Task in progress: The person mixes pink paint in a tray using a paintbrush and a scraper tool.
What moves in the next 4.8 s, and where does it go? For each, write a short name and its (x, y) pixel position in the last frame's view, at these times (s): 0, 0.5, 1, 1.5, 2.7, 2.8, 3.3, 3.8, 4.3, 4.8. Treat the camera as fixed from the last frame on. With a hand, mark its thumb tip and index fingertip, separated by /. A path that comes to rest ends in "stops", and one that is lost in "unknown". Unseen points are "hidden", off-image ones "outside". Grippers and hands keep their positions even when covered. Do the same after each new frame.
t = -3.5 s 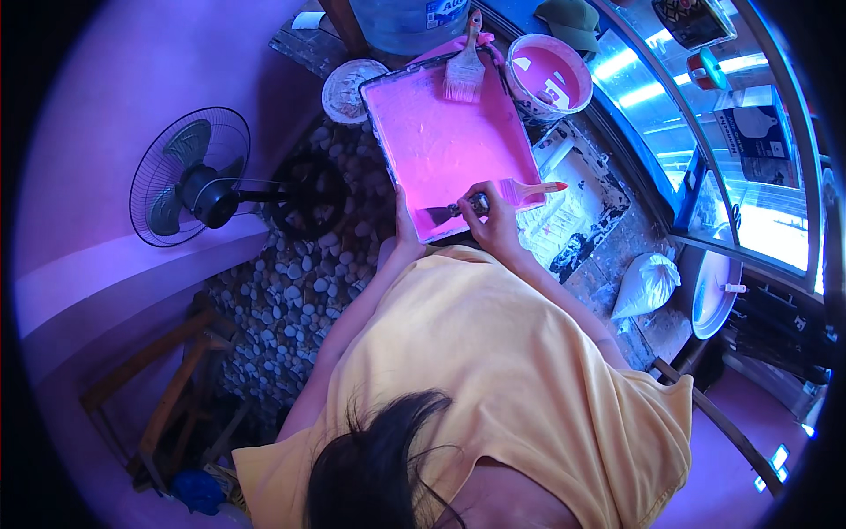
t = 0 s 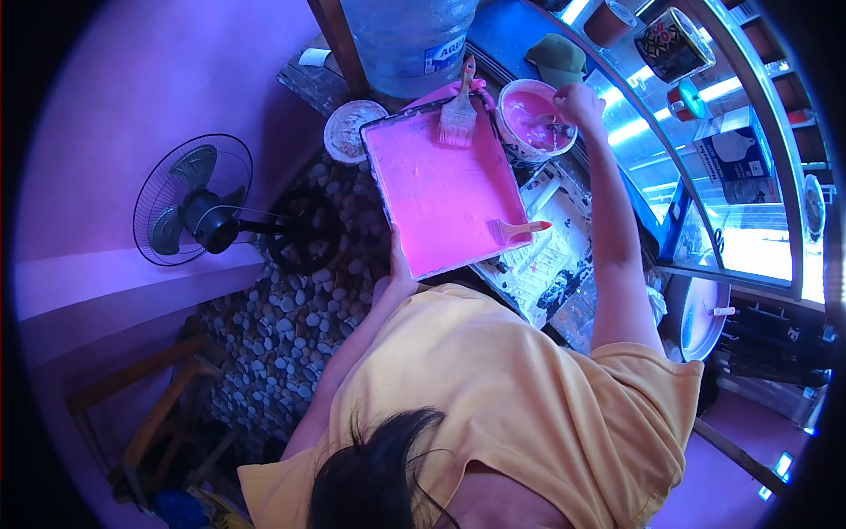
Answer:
wide pink-coated paintbrush: hidden hidden (561, 112) (541, 156) (511, 197) stops
right hand: (544, 105)/(556, 100) (537, 142)/(548, 131) (579, 106)/(583, 119) (587, 167)/(582, 164) (562, 208)/(561, 197) stops

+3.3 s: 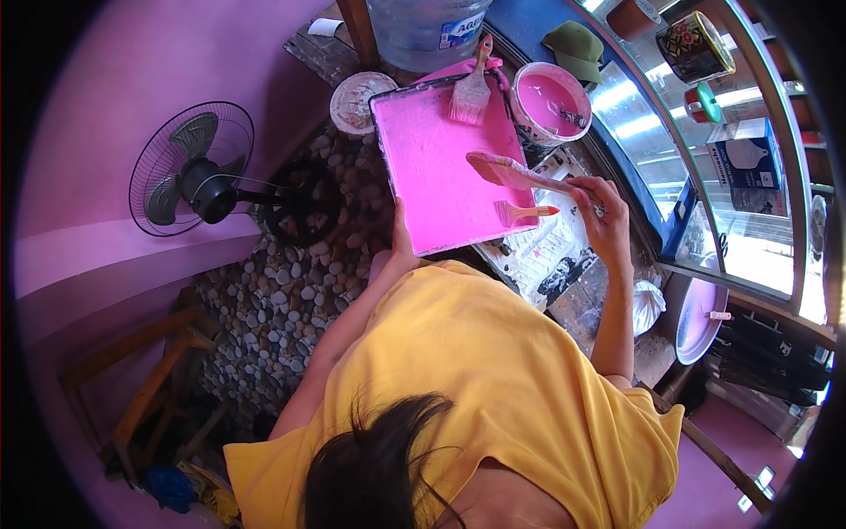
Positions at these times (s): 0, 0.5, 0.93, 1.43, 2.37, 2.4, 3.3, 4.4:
wide pink-coated paintbrush: (522, 177) (522, 178) (523, 177) (521, 176) (534, 161) (537, 157) (554, 107) (519, 171)
right hand: (573, 192)/(573, 182) (573, 193)/(573, 183) (572, 192)/(573, 183) (571, 190)/(571, 181) (584, 163)/(577, 168) (588, 160)/(580, 166) (560, 102)/(565, 104) (563, 193)/(565, 179)

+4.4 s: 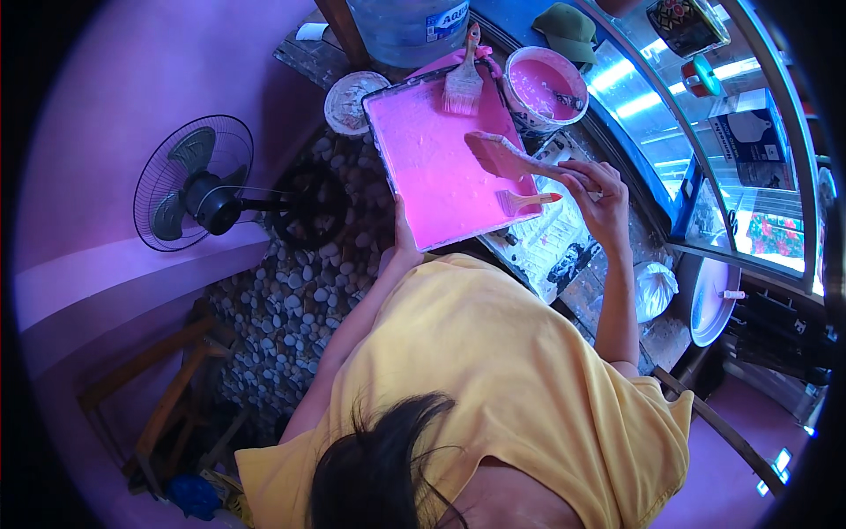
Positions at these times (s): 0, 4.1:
wide pink-coated paintbrush: (516, 160) (570, 87)
right hand: (562, 179)/(564, 165) (613, 100)/(612, 91)

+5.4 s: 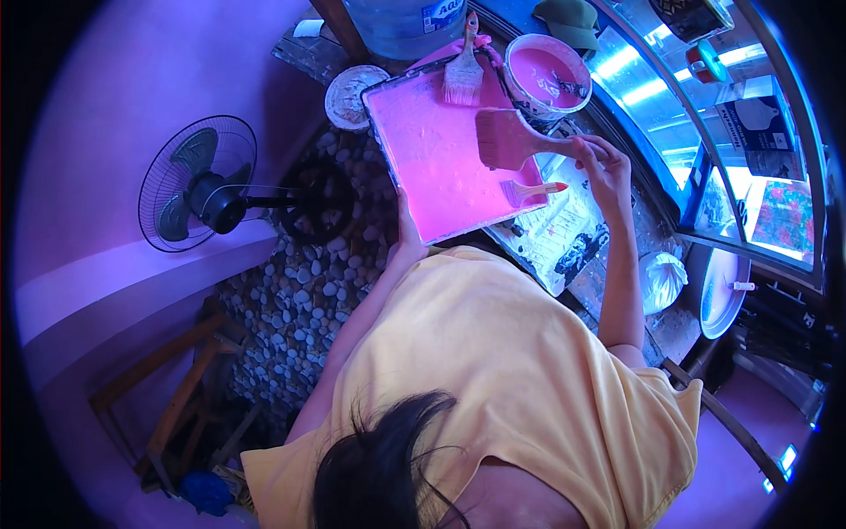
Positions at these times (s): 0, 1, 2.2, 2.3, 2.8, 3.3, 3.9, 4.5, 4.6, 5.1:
black-handled metal scraper: (568, 87) (568, 87) (537, 153) (532, 155) (490, 164) (475, 165) (460, 142) (460, 150) (451, 157) (463, 177)
wide pink-coated paintbrush: (520, 140) (553, 67) (558, 54) stops
right hand: (575, 144)/(570, 141) (568, 85)/(575, 74) (577, 142)/(580, 135) (564, 142)/(566, 134) (498, 144)/(502, 139) (501, 141)/(503, 136) (477, 115)/(479, 111) (470, 122)/(470, 113) (459, 131)/(458, 121) (466, 157)/(462, 143)

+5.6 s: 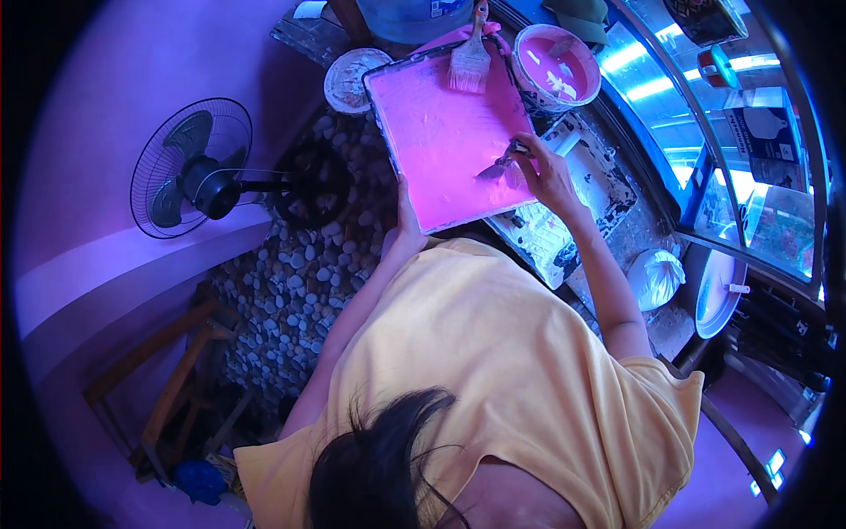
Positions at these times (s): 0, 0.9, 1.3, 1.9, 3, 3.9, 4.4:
black-handled metal scraper: (502, 163) (557, 156) (554, 174) (556, 171) (538, 154) (489, 106) (463, 153)
small paintbrush with red-tipped handle: (518, 177) (518, 177) (532, 189) (514, 190) stops
left hand: (410, 183)/(422, 174) (417, 183)/(426, 173) (416, 191)/(423, 182) (411, 206)/(413, 199) (409, 205)/(410, 198) (403, 207)/(409, 202) (403, 196)/(419, 192)
right hand: (516, 157)/(516, 136) (574, 157)/(586, 145) (577, 169)/(585, 165) (575, 163)/(586, 156) (564, 140)/(566, 134) (518, 96)/(525, 84) (483, 192)/(459, 177)

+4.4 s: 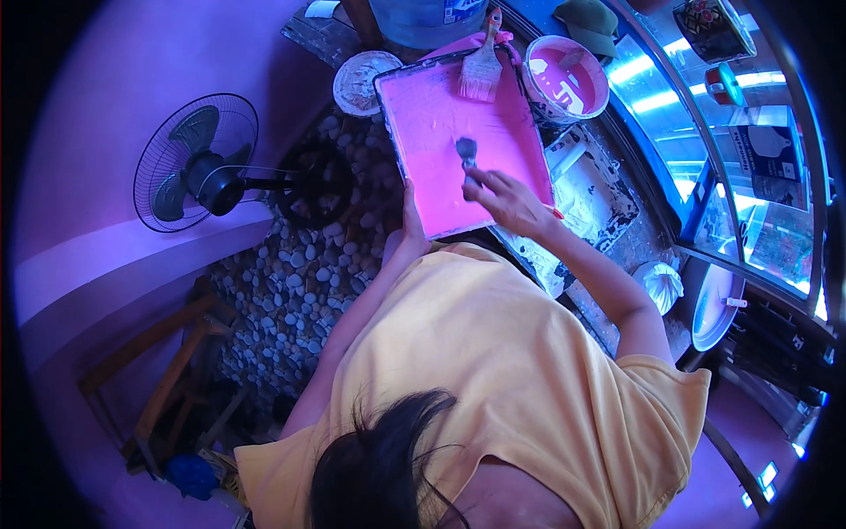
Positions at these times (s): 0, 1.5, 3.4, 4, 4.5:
black-handled metal scraper: (469, 161) (426, 173) (505, 178) (498, 185) (565, 160)
left hand: (407, 201)/(423, 197) (401, 182)/(430, 175) (399, 183)/(424, 174) (401, 181)/(428, 173) (399, 183)/(420, 175)
right hand: (487, 200)/(464, 185) (454, 212)/(432, 196) (519, 175)/(525, 165) (519, 184)/(526, 168) (596, 165)/(603, 163)

